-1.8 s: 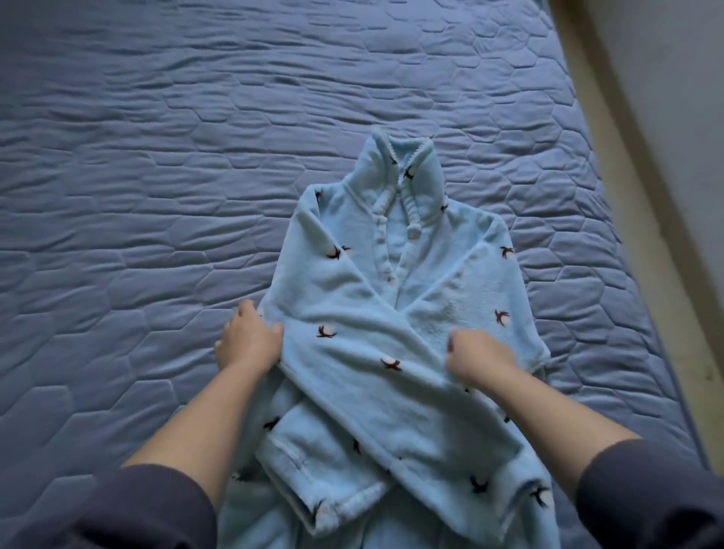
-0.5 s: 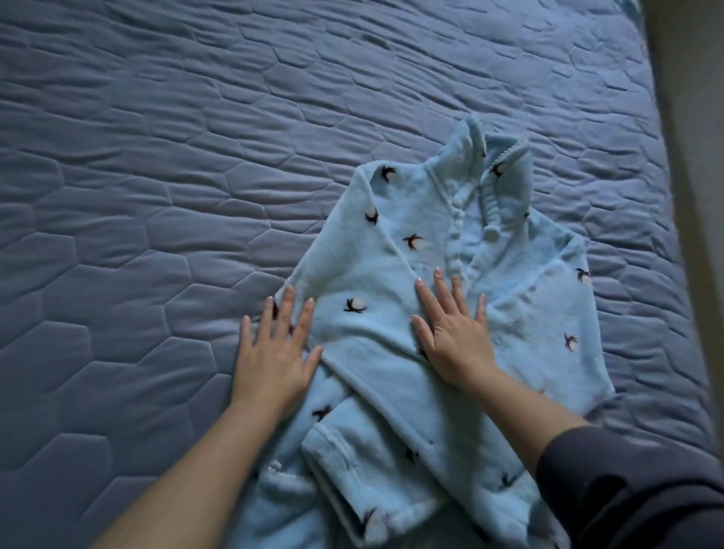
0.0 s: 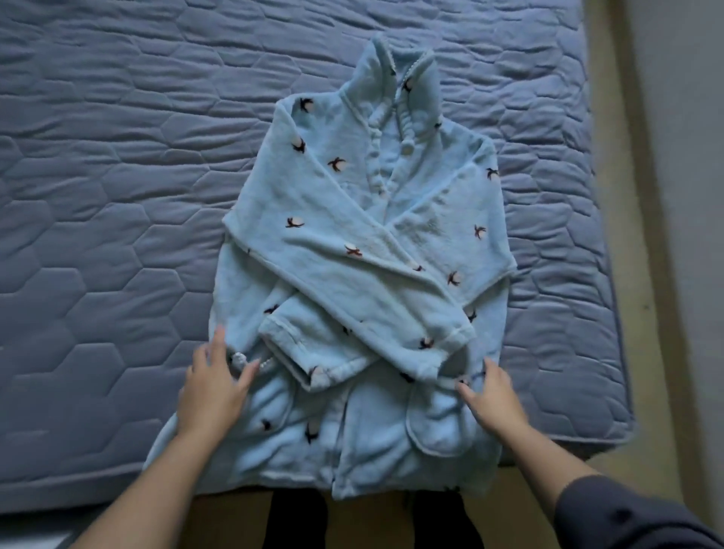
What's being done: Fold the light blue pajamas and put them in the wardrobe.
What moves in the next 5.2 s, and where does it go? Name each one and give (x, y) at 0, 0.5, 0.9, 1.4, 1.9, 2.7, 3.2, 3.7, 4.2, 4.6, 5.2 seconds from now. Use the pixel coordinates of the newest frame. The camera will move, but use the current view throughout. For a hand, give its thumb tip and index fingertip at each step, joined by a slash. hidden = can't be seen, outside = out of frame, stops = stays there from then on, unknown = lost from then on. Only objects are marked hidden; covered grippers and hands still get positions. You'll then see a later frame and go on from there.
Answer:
light blue fleece pajama top: (360, 289) (365, 287) (386, 364) (401, 388) (410, 231) (372, 231) (383, 227) (356, 249) (317, 270) (333, 277) outside
left hand: (256, 360)/(220, 325) (194, 476)/(177, 459) outside outside/(188, 534) (202, 128)/(207, 114) (289, 237)/(256, 210) (290, 256)/(281, 255) (261, 286)/(264, 266) (193, 344)/(216, 327) (229, 310)/(242, 304) unknown
right hand: (457, 382)/(486, 354) (487, 500)/(481, 483) outside (611, 530)/(592, 492) (611, 171)/(605, 159) (419, 246)/(417, 222) (394, 277)/(392, 246) (340, 188)/(331, 152) (263, 223)/(284, 190) (285, 219)/(291, 198) outside

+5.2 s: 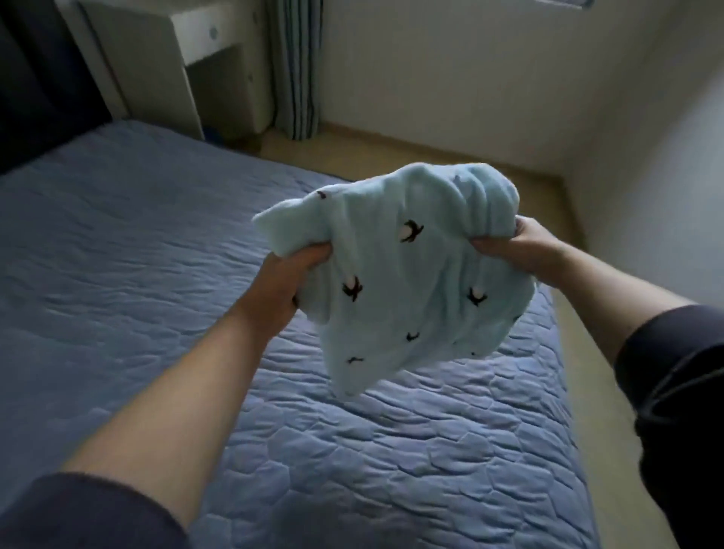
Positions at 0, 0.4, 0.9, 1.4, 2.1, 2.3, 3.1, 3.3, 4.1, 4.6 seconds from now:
light blue fleece pajama top: (402, 272) (415, 368) (405, 485) (389, 448) (393, 446) (393, 447) (385, 534) outside hidden hidden
left hand: (330, 251)/(334, 237) (342, 406)/(361, 418) (351, 487)/(335, 470) (341, 390)/(330, 390) (370, 424)/(370, 394) (353, 414)/(315, 397) (274, 511)/(270, 495) outside unknown
right hand: (472, 247)/(472, 233) (476, 411)/(489, 374) (467, 517)/(467, 490) (445, 440)/(461, 433) (386, 436)/(392, 409) (415, 435)/(437, 414) outside/(469, 536) outside unknown

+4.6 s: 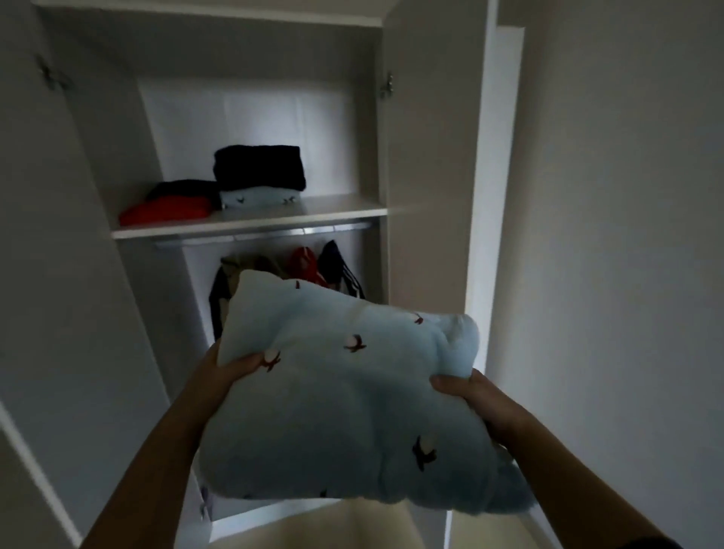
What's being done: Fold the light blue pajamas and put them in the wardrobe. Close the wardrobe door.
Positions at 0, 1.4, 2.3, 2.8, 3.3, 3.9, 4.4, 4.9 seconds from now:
light blue fleece pajama top: (351, 396) (278, 206) (283, 194) stops
white wardrobe door with black knob: (68, 294) (68, 294) (68, 294) (68, 294) outside (51, 240) (180, 240) (183, 237)
left hand: (263, 354)/(254, 331) (215, 180)/(202, 181) (227, 203)/(215, 187) (62, 273)/(26, 246) outside (35, 240)/(8, 244) (211, 291)/(216, 285) (246, 269)/(249, 268)
right hand: (430, 380)/(426, 363) (301, 182)/(312, 167) (274, 221)/(271, 207) (207, 289)/(197, 267) outside/(26, 318) (76, 348)/(78, 318) (240, 297)/(245, 299) (263, 280)/(263, 285)

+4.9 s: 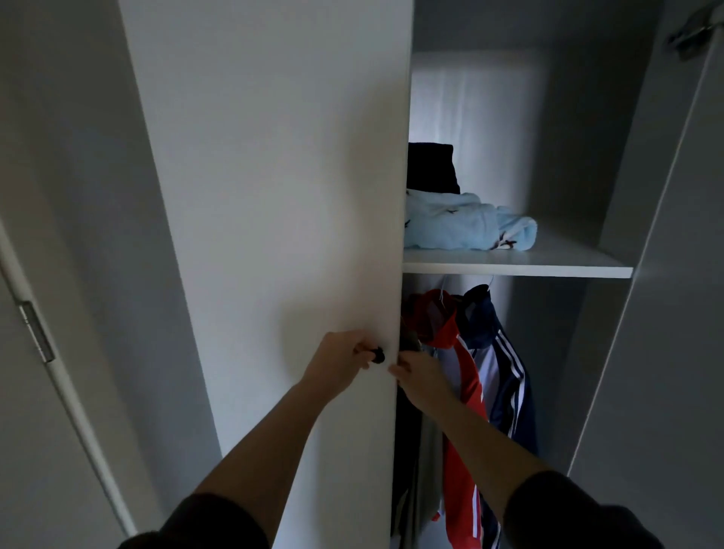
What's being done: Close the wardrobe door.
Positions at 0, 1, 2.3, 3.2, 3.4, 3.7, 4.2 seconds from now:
white wardrobe door with black knob: (673, 334) (673, 334) outside (539, 288) (522, 282) (515, 283) (515, 277)
left hand: (368, 353)/(374, 351) (422, 411)/(425, 406) outside (413, 313)/(383, 307) (397, 317)/(380, 308) (386, 321)/(381, 321) (388, 327)/(381, 315)
right hand: (390, 367)/(388, 374) (492, 417)/(479, 412) outside (426, 362)/(421, 363) (419, 347)/(414, 346) (416, 338)/(413, 337) (422, 336)/(427, 315)

